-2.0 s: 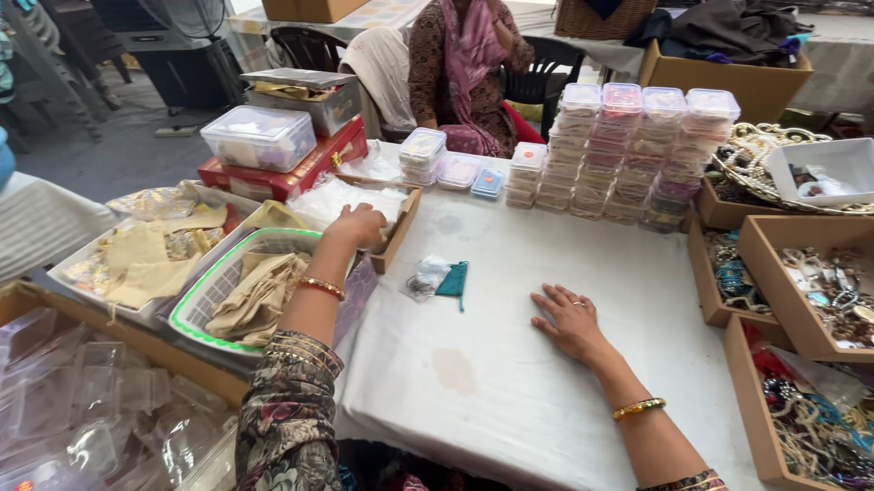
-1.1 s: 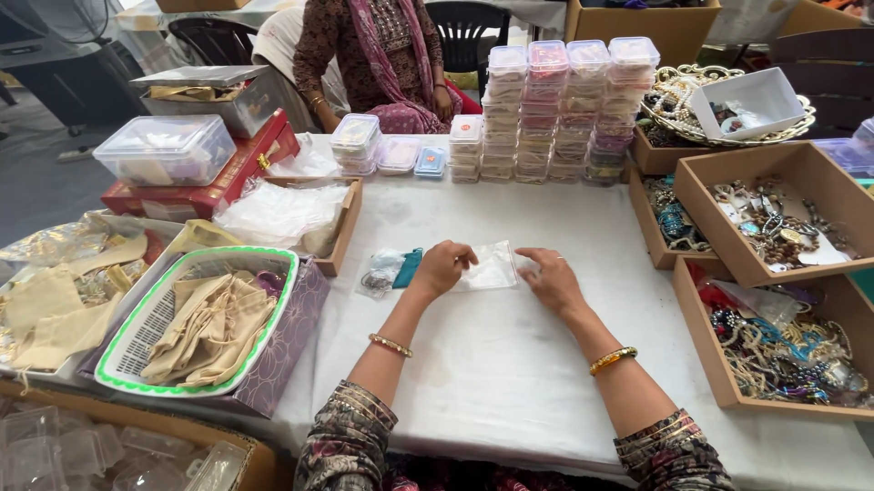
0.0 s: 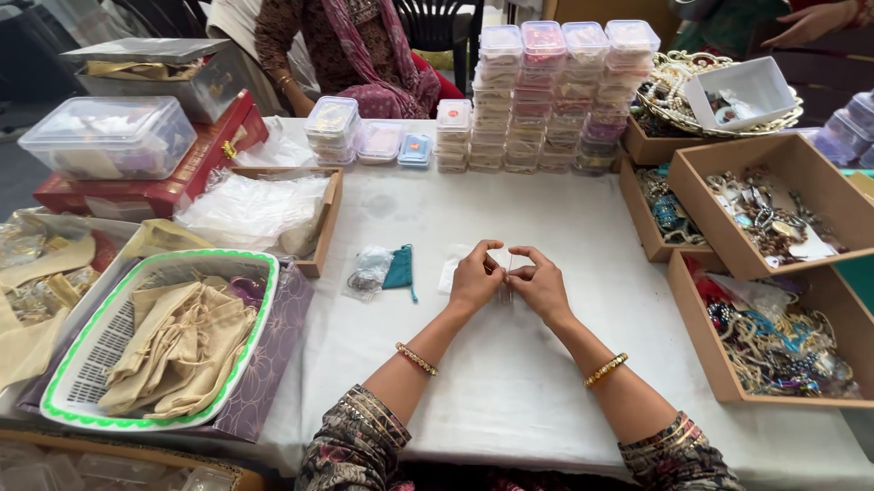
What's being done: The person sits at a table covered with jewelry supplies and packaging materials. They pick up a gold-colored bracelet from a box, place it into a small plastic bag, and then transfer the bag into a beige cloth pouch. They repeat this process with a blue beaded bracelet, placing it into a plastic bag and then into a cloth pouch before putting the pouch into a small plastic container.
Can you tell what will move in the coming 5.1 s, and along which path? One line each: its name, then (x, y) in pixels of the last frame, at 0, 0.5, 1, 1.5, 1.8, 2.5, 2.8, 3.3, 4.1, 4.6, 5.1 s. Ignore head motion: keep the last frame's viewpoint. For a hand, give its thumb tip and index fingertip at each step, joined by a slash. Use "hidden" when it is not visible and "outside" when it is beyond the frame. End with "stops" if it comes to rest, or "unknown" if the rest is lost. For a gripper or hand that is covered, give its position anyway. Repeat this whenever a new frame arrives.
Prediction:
small clear plastic zip bag: (478, 269) (481, 271) (481, 280) (481, 278) (485, 269) (497, 274) (505, 279) (507, 287) (471, 277) stops
blue beaded bracelet: hidden hidden hidden hidden hidden hidden hidden hidden (817, 329) (642, 294) (537, 319)
left hand: (499, 269)/(499, 247) (503, 268)/(501, 248) (503, 265)/(513, 256) (502, 266)/(507, 248) (505, 263)/(504, 242) (524, 306)/(513, 233) (528, 319)/(511, 244) (543, 334)/(540, 289) (539, 320)/(536, 293) (554, 283)/(582, 299) (548, 286)/(539, 316)
right hand: (507, 277)/(511, 252) (507, 277)/(515, 252) (515, 280)/(519, 268) (518, 276)/(517, 261) (508, 279)/(516, 240) (521, 279)/(529, 231) (513, 281)/(529, 232) (748, 265)/(749, 256) (828, 322)/(842, 322) (662, 276)/(659, 270) (856, 364)/(845, 354)

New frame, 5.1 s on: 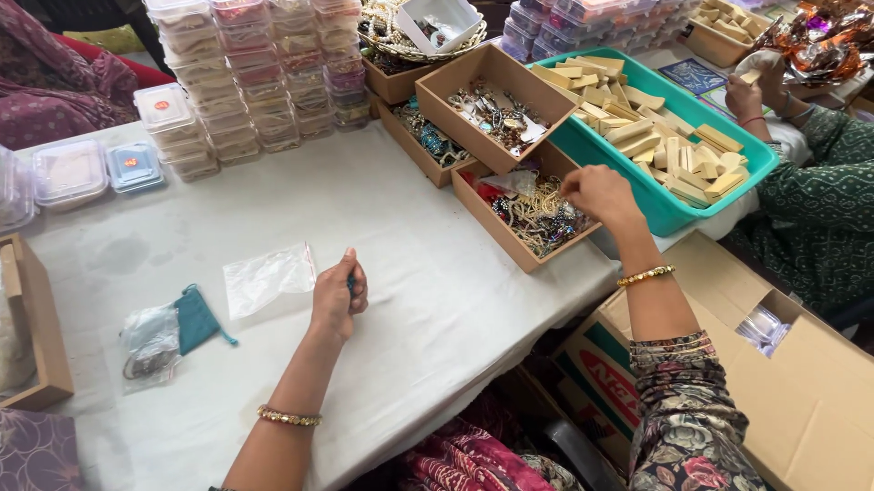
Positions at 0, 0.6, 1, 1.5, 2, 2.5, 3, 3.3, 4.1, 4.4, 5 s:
blue beaded bracelet: (351, 284) (347, 286) (353, 293) (340, 283) (328, 274) (245, 315) stops
pale gold beaded bracelet: hidden hidden hidden (527, 215) (547, 193) (504, 115) (331, 189) (332, 242) (327, 254) (319, 279) (317, 288)
left hand: (350, 248)/(355, 279) (346, 253)/(347, 282) (356, 256)/(359, 281) (357, 259)/(358, 283) (343, 277)/(340, 273) (367, 271)/(364, 247) (324, 244)/(365, 236) (337, 266)/(320, 225) (307, 256)/(315, 256) (304, 262)/(317, 250) (305, 264)/(328, 258)
right hand: (569, 200)/(562, 196) (574, 219)/(578, 217) (572, 231)/(572, 222) (518, 220)/(528, 213) (553, 167)/(557, 153) (517, 39)/(526, 36) (342, 111)/(345, 110) (322, 201)/(313, 196) (345, 265)/(330, 256) (335, 273)/(315, 263) (326, 294)/(321, 289)

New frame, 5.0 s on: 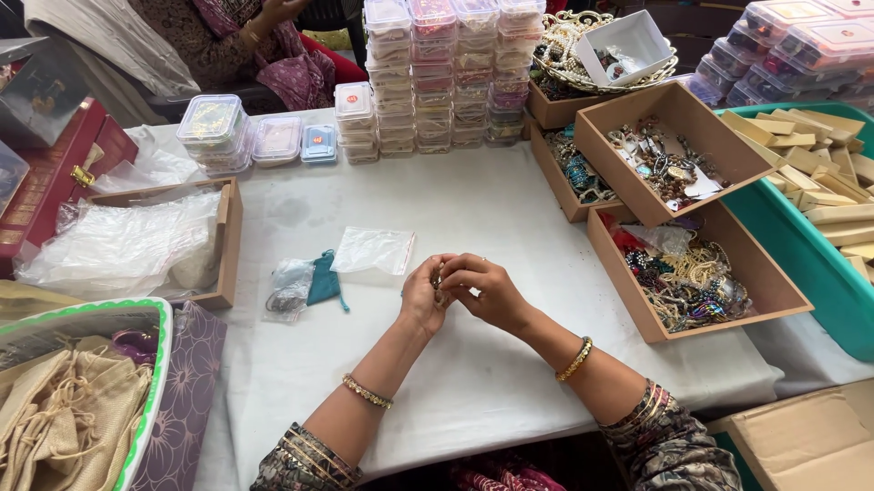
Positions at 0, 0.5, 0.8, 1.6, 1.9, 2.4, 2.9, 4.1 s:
small clear plastic zip bag: (373, 252) (373, 252) (373, 252) (373, 252) (373, 252) (373, 252) (356, 255) (416, 271)
pale gold beaded bracelet: (438, 284) (447, 294) (440, 282) (444, 274) (451, 273) (462, 271) (457, 265) (460, 274)
left hand: (432, 258)/(453, 259) (444, 264)/(465, 262) (434, 258)/(447, 257) (436, 246)/(446, 268) (466, 265)/(468, 264) (458, 263)/(442, 219) (391, 260)/(387, 241) (443, 268)/(440, 272)
right hand: (446, 292)/(444, 287) (450, 291)/(443, 288) (445, 295)/(440, 286) (441, 292)/(448, 234) (467, 261)/(438, 256) (468, 260)/(454, 250) (447, 270)/(444, 251) (459, 280)/(452, 264)

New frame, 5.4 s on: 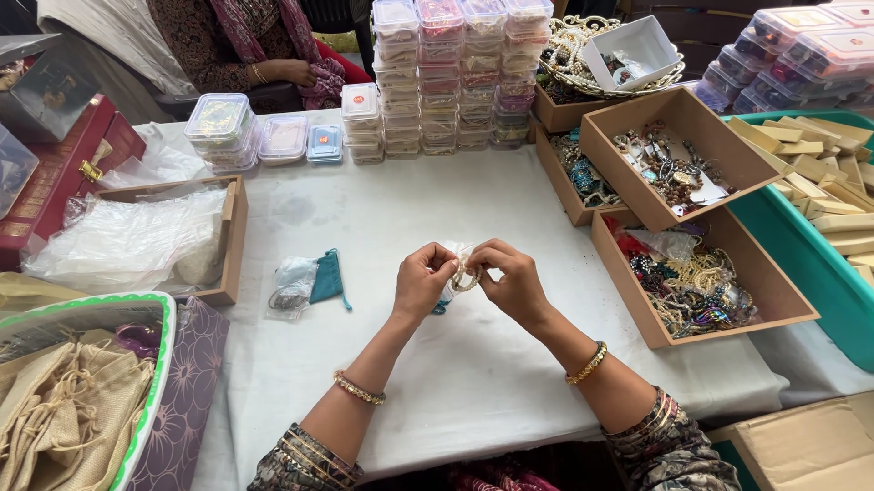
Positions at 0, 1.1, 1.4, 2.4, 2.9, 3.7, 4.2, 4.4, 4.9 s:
small clear plastic zip bag: (453, 267) (466, 253) (465, 256) (458, 271) stops
left hand: (456, 261)/(453, 267) (451, 250)/(446, 253) (456, 247)/(452, 251) (442, 273)/(439, 236) (451, 270)/(440, 264) (461, 258)/(457, 261) (466, 263)/(460, 252) (462, 264)/(455, 270) (448, 260)/(454, 261)
right hand: (470, 267)/(470, 264) (487, 243)/(489, 233) (475, 251)/(476, 235) (473, 276)/(479, 250) (469, 281)/(468, 258) (464, 273)/(463, 266) (474, 263)/(479, 267) (473, 263)/(480, 265) (472, 263)/(480, 258)

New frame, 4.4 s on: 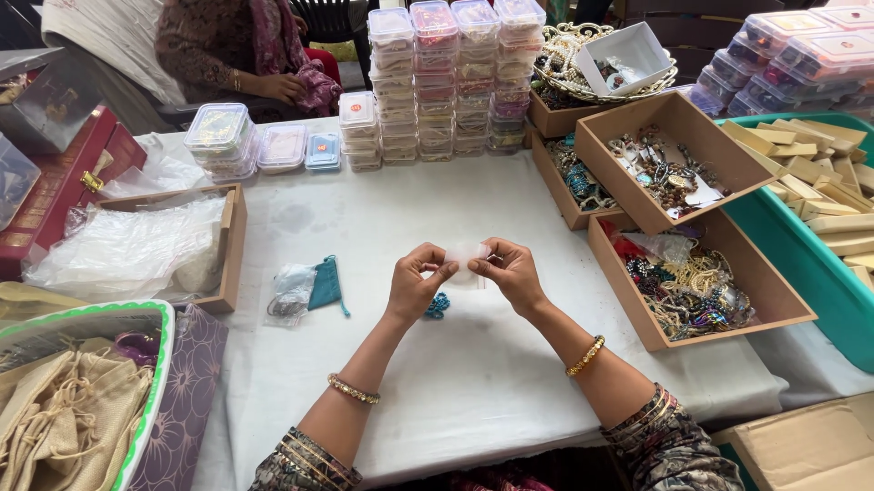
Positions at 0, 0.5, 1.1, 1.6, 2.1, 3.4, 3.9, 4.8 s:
small clear plastic zip bag: (466, 265) (459, 265) (459, 261) (450, 263) (453, 268) (448, 252) (453, 259) (456, 252)
pale gold beaded bracelet: (463, 276) (458, 279) (454, 274) (452, 270) hidden (451, 255) stops
left hand: (459, 263)/(452, 269) (445, 258)/(450, 259) (454, 262)/(454, 256) (447, 258)/(444, 242) (454, 261)/(447, 261) (442, 253)/(444, 244) (451, 257)/(452, 248) (411, 270)/(407, 212)
right hand: (470, 262)/(477, 263) (468, 262)/(477, 256) (465, 266)/(467, 253) (458, 267)/(460, 257) (451, 271)/(451, 264) (463, 258)/(466, 247) (458, 263)/(460, 250) (461, 250)/(458, 235)

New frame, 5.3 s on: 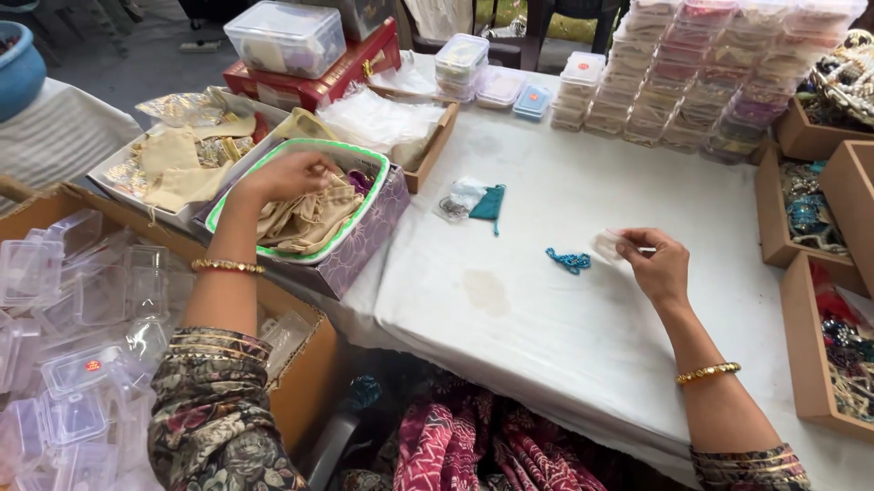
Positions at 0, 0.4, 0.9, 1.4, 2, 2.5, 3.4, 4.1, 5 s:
small clear plastic zip bag: (610, 247) (605, 247) (602, 247) (607, 250) (610, 255) (608, 257) (610, 257) (649, 228) (594, 237)
pale gold beaded bracelet: (608, 250) (603, 250) (599, 250) (605, 253) (608, 259) (606, 260) hidden (643, 231) hidden
beige cloth pouch: hidden (227, 180) (233, 178) (245, 180) (245, 180) (245, 180) (286, 105) (587, 221) (583, 216)
left hand: (327, 183)/(331, 172) (306, 176)/(315, 162) (303, 185)/(318, 162) (277, 150)/(268, 122) (223, 377)/(228, 354) (202, 321)/(190, 297) (273, 90)/(269, 55) (565, 239)/(576, 225) (585, 225)/(581, 228)
right hand: (618, 242)/(622, 230) (615, 247)/(620, 232) (613, 247)/(617, 233) (616, 249)/(620, 235) (624, 255)/(627, 244) (623, 256)/(626, 245) (622, 253)/(626, 242) (654, 231)/(671, 213) (609, 243)/(602, 240)

